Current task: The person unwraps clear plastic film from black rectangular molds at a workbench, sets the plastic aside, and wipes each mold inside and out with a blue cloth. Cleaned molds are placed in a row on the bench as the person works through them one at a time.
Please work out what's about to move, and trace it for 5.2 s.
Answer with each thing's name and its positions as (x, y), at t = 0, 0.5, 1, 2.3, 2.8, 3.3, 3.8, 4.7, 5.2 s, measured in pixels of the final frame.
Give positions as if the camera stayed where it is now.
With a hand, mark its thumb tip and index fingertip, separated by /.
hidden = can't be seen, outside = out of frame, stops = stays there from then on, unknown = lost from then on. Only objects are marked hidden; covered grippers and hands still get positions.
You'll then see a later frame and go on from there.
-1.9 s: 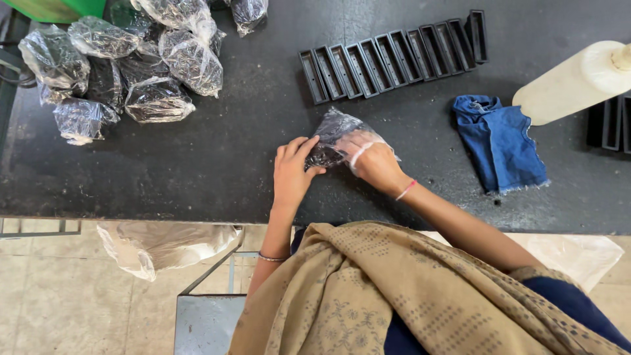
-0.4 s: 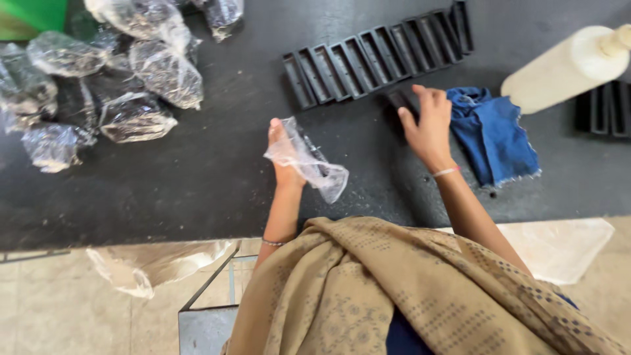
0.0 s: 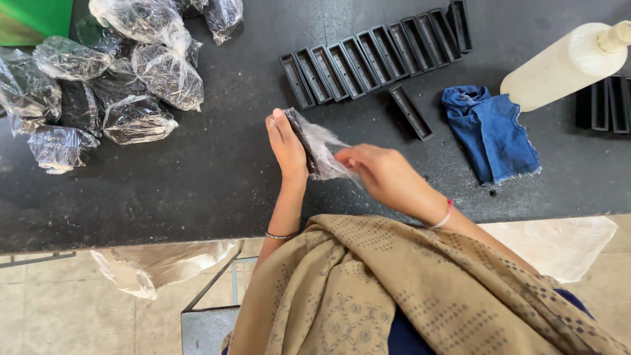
clear plastic bag: (323, 151) (345, 151) (352, 155) (346, 176) (348, 165) (575, 245) hidden hidden hidden
black rectangular mold: (301, 141) (318, 158) (339, 162) (379, 137) (390, 125) stops
left hand: (276, 113)/(289, 116) (291, 119)/(306, 128) (304, 125)/(318, 133) (336, 186)/(337, 159) (339, 156)/(346, 156) (452, 219)/(464, 187) (402, 196)/(402, 176) (388, 181)/(388, 168) (351, 167)/(352, 158)
right hand: (354, 165)/(342, 158) (348, 175)/(350, 123) (343, 167)/(345, 150) (375, 126)/(383, 125) (362, 199)/(361, 156) (569, 250)/(572, 241) (465, 224)/(505, 231) (473, 229)/(503, 214) (554, 167)/(553, 171)

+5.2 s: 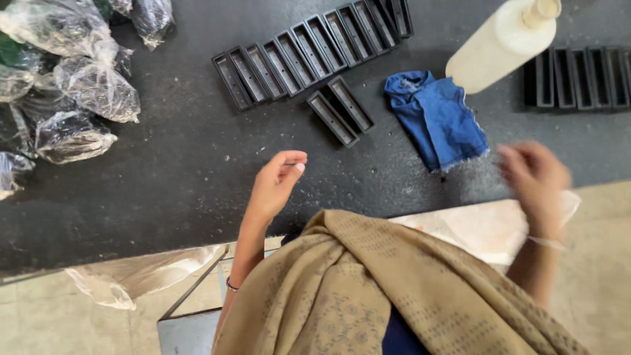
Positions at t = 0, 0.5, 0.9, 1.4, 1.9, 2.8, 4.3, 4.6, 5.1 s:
blue cloth: (437, 119) (437, 119) (430, 107) (443, 127) (453, 137) (464, 113) outside outside (504, 71)
white plastic bottle: (501, 44) (501, 44) (501, 44) (501, 44) (501, 44) (501, 44) (501, 44) (496, 44) outside
left hand: (300, 165)/(303, 156) (265, 171)/(270, 163) (291, 150)/(295, 141) (433, 102)/(438, 70) (435, 109)/(413, 122) (431, 114)/(427, 104) (264, 145)/(256, 134) (266, 158)/(259, 146) (259, 164)/(254, 155)
right hand: (503, 148)/(504, 152) (325, 149)/(336, 145) (408, 126)/(429, 114) (453, 130)/(449, 131) (476, 115)/(466, 116) (471, 116)/(472, 112) (512, 20)/outside (493, 18)/(510, 3) (539, 18)/(518, 21)

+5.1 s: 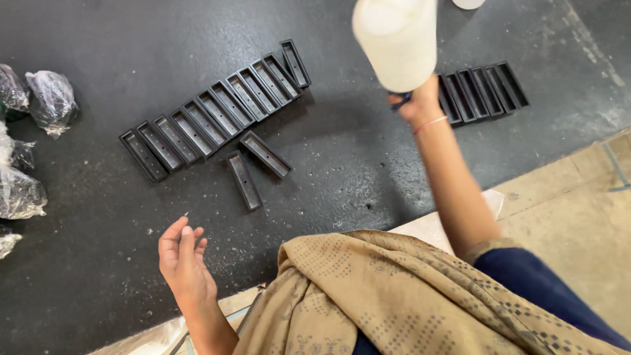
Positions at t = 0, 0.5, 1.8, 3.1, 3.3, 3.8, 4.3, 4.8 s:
black rectangular mold: (244, 180) (244, 180) (180, 238) (175, 225) (167, 214) (129, 225) (165, 230) (173, 227)
blue cloth: (400, 100) (406, 100) (165, 191) (139, 191) (148, 222) (194, 231) (145, 191) (169, 180)
white plastic bottle: (397, 41) (394, 47) (327, 90) stops
left hand: (187, 230)/(182, 221) (243, 214)/(215, 204) (161, 209)/(175, 203) (148, 194)/(167, 179) (142, 195)/(154, 182) (103, 222)/(117, 208) (147, 212)/(150, 202) (165, 204)/(164, 197)
right hand: (415, 53)/(400, 58) (420, 51)/(411, 55) (189, 198)/(149, 183) (182, 192)/(140, 196) (191, 221)/(148, 227) (204, 237)/(183, 223) (161, 200)/(140, 179) (176, 187)/(169, 171)

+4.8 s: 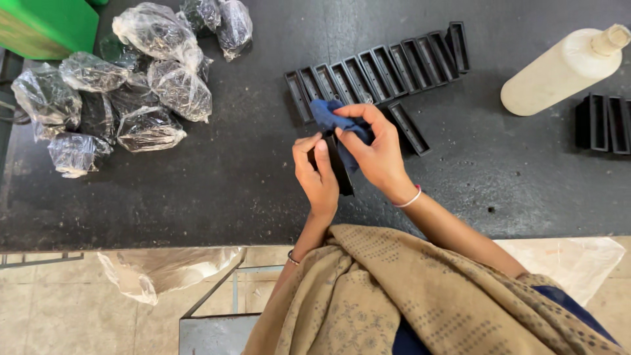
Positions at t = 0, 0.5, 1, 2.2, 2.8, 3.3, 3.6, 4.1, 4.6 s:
black rectangular mold: (337, 164) (338, 166) (316, 160) (303, 151) (329, 163) (317, 165) (310, 164) (327, 168) (308, 158)
blue cloth: (337, 122) (340, 128) (338, 207) (337, 176) (351, 150) (393, 130) (395, 159) (335, 129) (327, 223)
left hand: (320, 143)/(319, 137) (320, 142)/(320, 141) (291, 134)/(304, 136) (275, 135)/(285, 134) (324, 148)/(317, 141) (293, 141)/(308, 140) (290, 144)/(308, 140) (313, 142)/(327, 135) (288, 136)/(314, 131)
right hand: (341, 130)/(340, 115) (344, 138)/(342, 122) (370, 202)/(348, 204) (346, 187)/(339, 174) (352, 140)/(345, 128) (400, 122)/(396, 114) (401, 152)/(395, 144) (351, 144)/(340, 126) (353, 224)/(329, 224)

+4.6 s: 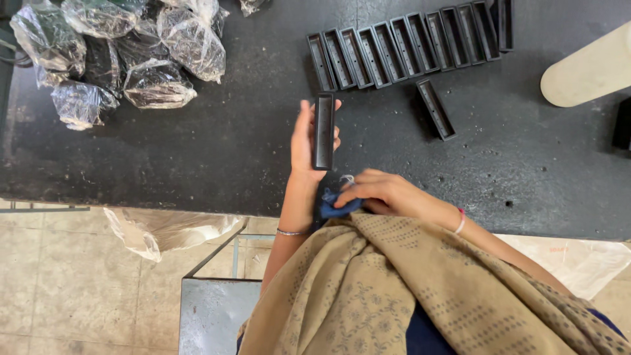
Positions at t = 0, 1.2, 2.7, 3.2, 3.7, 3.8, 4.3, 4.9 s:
black rectangular mold: (435, 109) (435, 109) (435, 109) (435, 109) (435, 109) (435, 109) (409, 128) (397, 125)
black rectangular mold: (323, 131) (323, 113) (309, 110) (294, 120) (299, 124) stops
blue cloth: (338, 201) (355, 171) (354, 172) (386, 166) (439, 158) (457, 154) (466, 149) (408, 121)
left hand: (305, 105)/(332, 102) (301, 86)/(318, 64) (276, 97)/(299, 80) (302, 147)/(301, 141) (386, 134)/(377, 114) (426, 123)/(398, 111) (406, 124)/(398, 123) (377, 104)/(399, 98)
right hand: (365, 205)/(340, 203) (372, 186)/(355, 171) (376, 187)/(355, 172) (399, 183)/(389, 165) (446, 170)/(441, 150) (462, 167)/(460, 146) (470, 155)/(473, 133) (411, 149)/(409, 123)

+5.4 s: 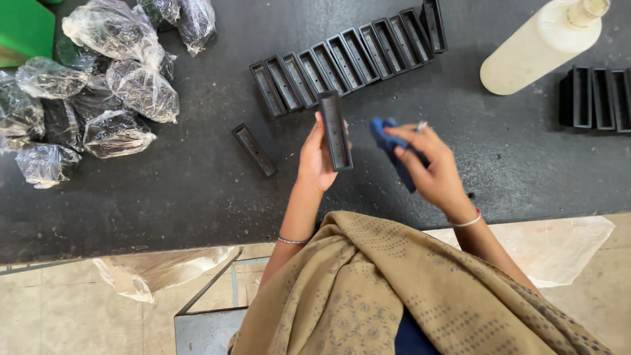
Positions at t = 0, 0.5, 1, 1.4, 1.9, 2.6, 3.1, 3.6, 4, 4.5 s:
black rectangular mold: (335, 131) (338, 131) (349, 148) (318, 133) (340, 136) (315, 133) (328, 140) (317, 139) (342, 153) (332, 142)
blue cloth: (392, 146) (332, 160) (343, 108) (336, 198) (366, 108) (363, 155) (350, 144) (388, 139) (346, 100) (337, 209)
left hand: (314, 117)/(336, 115) (322, 111)/(335, 109) (336, 118)/(351, 112) (303, 110)/(322, 113) (329, 126)/(324, 103) (278, 122)/(285, 109) (293, 122)/(304, 121) (296, 113)/(324, 105) (329, 115)/(349, 117) (315, 113)/(340, 116)
right hand: (396, 152)/(386, 131) (361, 170)/(335, 162) (372, 132)/(347, 120) (363, 199)/(340, 199) (373, 117)/(368, 89) (379, 177)/(361, 153) (367, 169)/(350, 147) (396, 149)/(388, 127) (358, 124)/(350, 104) (373, 209)/(348, 211)

